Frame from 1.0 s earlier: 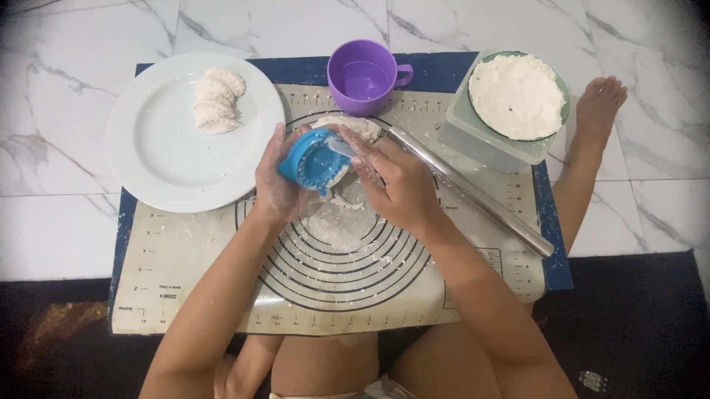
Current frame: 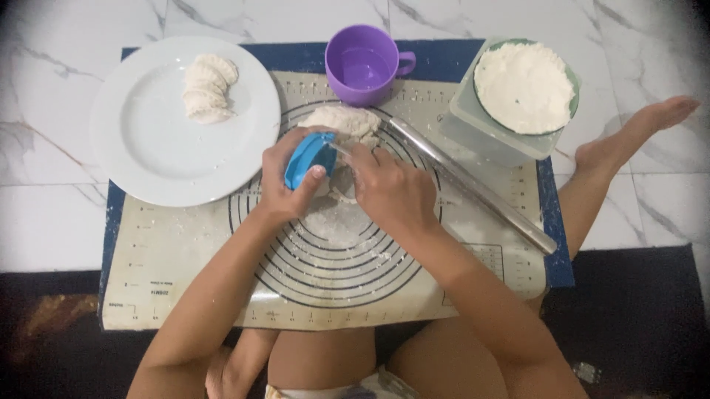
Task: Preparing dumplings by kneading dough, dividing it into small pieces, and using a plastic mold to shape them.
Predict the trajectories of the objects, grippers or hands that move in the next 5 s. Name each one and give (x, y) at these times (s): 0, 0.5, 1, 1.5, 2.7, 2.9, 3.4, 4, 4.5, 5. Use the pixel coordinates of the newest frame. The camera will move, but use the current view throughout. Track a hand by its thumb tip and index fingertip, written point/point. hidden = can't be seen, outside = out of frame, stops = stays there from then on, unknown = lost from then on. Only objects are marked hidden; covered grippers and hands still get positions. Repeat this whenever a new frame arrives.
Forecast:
blue plastic dumpling mold: (309, 160) (297, 150) (299, 159) (302, 159) (307, 162) (309, 164) (306, 164) (310, 171) (307, 177) (304, 179)
clear plastic knife: (355, 158) (351, 166) (352, 154) (352, 155) (358, 155) (359, 158) (358, 154) (356, 165) (396, 203) hidden
left hand: (325, 169)/(332, 137) (296, 159)/(313, 120) (297, 162)/(324, 128) (308, 168)/(320, 132) (318, 172)/(328, 139) (318, 177)/(330, 139) (310, 162)/(330, 129) (328, 179)/(326, 141) (324, 195)/(320, 144) (321, 206)/(320, 142)
right hand: (362, 153)/(363, 162) (357, 166)/(364, 173) (353, 152)/(361, 151) (350, 154)/(360, 152) (356, 154)/(358, 158) (356, 158)/(357, 160) (354, 152)/(361, 151) (357, 162)/(359, 163) (351, 179)/(351, 199) (344, 177)/(355, 215)

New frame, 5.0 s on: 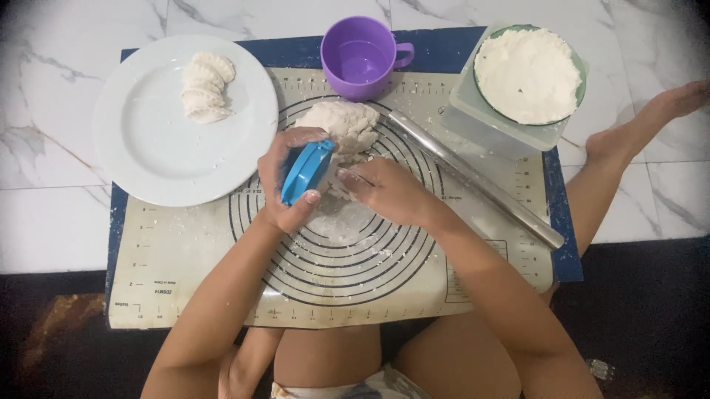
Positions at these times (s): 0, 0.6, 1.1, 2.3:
blue plastic dumpling mold: (307, 171) (308, 169) (308, 167) (299, 152)
left hand: (325, 198)/(323, 134) (329, 199)/(322, 134) (328, 198)/(323, 131) (306, 171)/(314, 123)
right hand: (348, 169)/(359, 208) (334, 174)/(363, 207) (328, 176)/(358, 210) (322, 194)/(346, 170)

